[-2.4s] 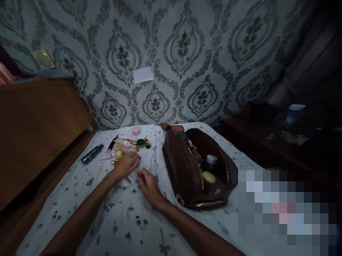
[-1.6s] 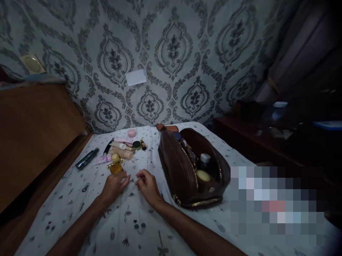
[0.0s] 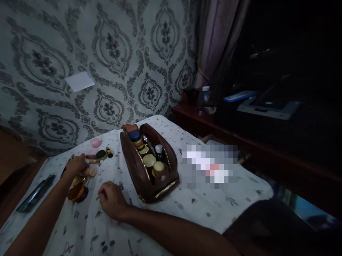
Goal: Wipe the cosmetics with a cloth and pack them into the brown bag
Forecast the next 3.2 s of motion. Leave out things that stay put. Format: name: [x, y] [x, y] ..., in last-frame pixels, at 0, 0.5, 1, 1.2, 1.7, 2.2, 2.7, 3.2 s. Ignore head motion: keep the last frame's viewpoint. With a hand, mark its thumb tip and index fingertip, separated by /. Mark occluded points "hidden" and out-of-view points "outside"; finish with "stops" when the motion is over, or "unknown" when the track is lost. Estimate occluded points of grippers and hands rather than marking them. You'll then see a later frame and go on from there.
cream tube with white cap: hidden [74, 163] [98, 189] [99, 193] [93, 195] [101, 185] [96, 193] [97, 189]
white wiping cloth: hidden hidden [71, 203] [75, 194] [75, 207] [82, 210] [89, 212] [87, 210]
left hand: [87, 163]/[84, 160] [76, 159]/[73, 161] [79, 181]/[83, 189] [80, 181]/[86, 185] [85, 175]/[89, 185] unknown
right hand: [103, 197]/[99, 197] [99, 195]/[101, 178] [100, 199]/[101, 195] [104, 200]/[103, 195] [88, 209]/[97, 203] [89, 197]/[89, 196] [89, 200]/[91, 189] [95, 186]/[102, 171]

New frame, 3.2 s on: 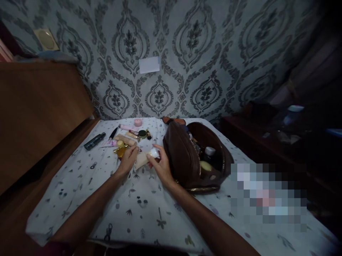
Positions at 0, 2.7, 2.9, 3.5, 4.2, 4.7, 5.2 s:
cream tube with white cap: [146, 158] [139, 157] [137, 158] [143, 153] [146, 156] [143, 163] [140, 165]
white wiping cloth: [133, 169] [134, 171] [130, 167] [130, 167] [142, 162] [136, 153] [132, 168]
left hand: [139, 147]/[139, 153] [130, 144]/[138, 148] [131, 143]/[134, 143] [134, 143]/[135, 144] [148, 157]/[148, 149] [140, 149]/[142, 150] [141, 153]/[137, 160]
right hand: [148, 155]/[152, 147] [139, 165]/[140, 162] [138, 166]/[140, 163] [145, 158]/[149, 152] [146, 161]/[149, 150] [137, 166]/[139, 166] [135, 173]/[141, 169]

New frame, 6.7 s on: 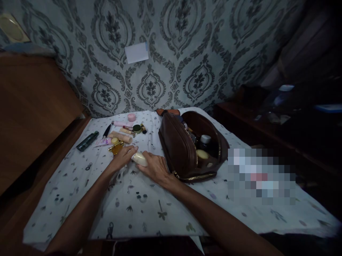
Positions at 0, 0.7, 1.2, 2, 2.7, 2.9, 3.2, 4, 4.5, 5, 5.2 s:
cream tube with white cap: [139, 159] [140, 157] [141, 157] [140, 158] [138, 165] [141, 160] [145, 149] [141, 146] [139, 150] stops
white wiping cloth: [129, 164] [130, 162] [129, 163] [128, 164] [132, 172] [134, 171] [137, 169] [134, 145] [134, 159] [133, 152] [135, 152]
left hand: [139, 147]/[133, 157] [138, 148]/[138, 152] [138, 150]/[138, 147] [137, 147]/[136, 150] [140, 148]/[146, 142] [146, 155]/[149, 144] [143, 157]/[146, 144] [134, 149]/[133, 134] [135, 147]/[139, 137] [143, 151]/[134, 137] [142, 151]/[135, 138]
right hand: [138, 165]/[142, 158] [139, 163]/[144, 156] [139, 162]/[144, 153] [136, 159]/[138, 158] [139, 155]/[141, 157] [142, 152]/[145, 151] [148, 146]/[152, 143] [142, 151]/[141, 151] [139, 154]/[138, 151] [141, 161]/[140, 147] [141, 158]/[140, 146]

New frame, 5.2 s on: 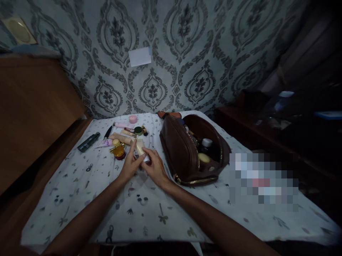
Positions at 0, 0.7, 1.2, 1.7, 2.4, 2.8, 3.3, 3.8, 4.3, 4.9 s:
cream tube with white cap: [142, 151] [146, 154] [139, 159] [136, 154] [216, 110] [207, 106] [179, 119] [178, 118] [177, 119] hidden
white wiping cloth: [136, 154] [144, 150] [134, 158] [123, 168] [186, 153] [187, 153] [191, 152] stops
left hand: [144, 153]/[137, 139] [145, 157]/[150, 149] [136, 147]/[138, 158] [131, 148]/[131, 145] [193, 162]/[202, 151] [191, 163]/[203, 149] [191, 163]/[206, 147] stops
right hand: [142, 160]/[141, 148] [143, 158]/[142, 152] [141, 159]/[138, 150] [144, 156]/[143, 145] [222, 111]/[220, 97] [211, 108]/[208, 96] [180, 121]/[176, 113] [179, 121]/[177, 114] [179, 122]/[175, 115] [176, 122]/[172, 118]

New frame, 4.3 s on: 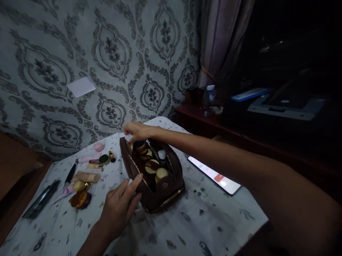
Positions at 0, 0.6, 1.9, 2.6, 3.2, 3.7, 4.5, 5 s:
white wiping cloth: [130, 182] [130, 182] hidden [109, 217] [103, 201] [101, 201] [99, 202] [100, 195]
left hand: [138, 194]/[141, 172] [138, 194]/[140, 172] [133, 196]/[134, 173] [106, 215]/[112, 206] [98, 200]/[102, 198] stops
right hand: [131, 143]/[126, 137] [131, 142]/[128, 139] [130, 133]/[125, 128] [94, 226]/[84, 228] [98, 172]/[97, 169] [100, 173]/[99, 167] [86, 176]/[92, 172] [89, 162]/[92, 158]

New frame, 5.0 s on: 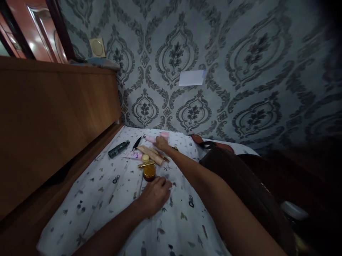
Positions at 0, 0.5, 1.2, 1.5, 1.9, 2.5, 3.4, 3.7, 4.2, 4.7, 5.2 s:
long pale pink tube: [152, 139] [153, 137] [186, 211] [179, 213] [173, 208] [180, 205] [177, 207] [182, 208] [183, 213] [187, 215] [187, 228]
white wiping cloth: [169, 185] [168, 182] [163, 190] [161, 198] [157, 198] [159, 197] [157, 208] [157, 205] [158, 206] [159, 195] [173, 196]
left hand: [168, 190]/[170, 190] [167, 189]/[170, 190] [165, 179]/[166, 175] [168, 183]/[162, 191] [166, 180]/[159, 187] [166, 185]/[169, 173] [171, 184]/[167, 187] [168, 182]/[167, 180] [170, 185]/[165, 182] [161, 169]/[159, 170] [183, 186]/[176, 184]
right hand: [154, 143]/[156, 141] [157, 143]/[156, 137] [183, 202]/[176, 204] [176, 212]/[176, 217] [173, 217]/[170, 198] [177, 206]/[172, 203] [173, 213]/[173, 212] [177, 211]/[174, 209] [180, 210]/[173, 209] [185, 203]/[175, 205] [181, 207]/[169, 203]

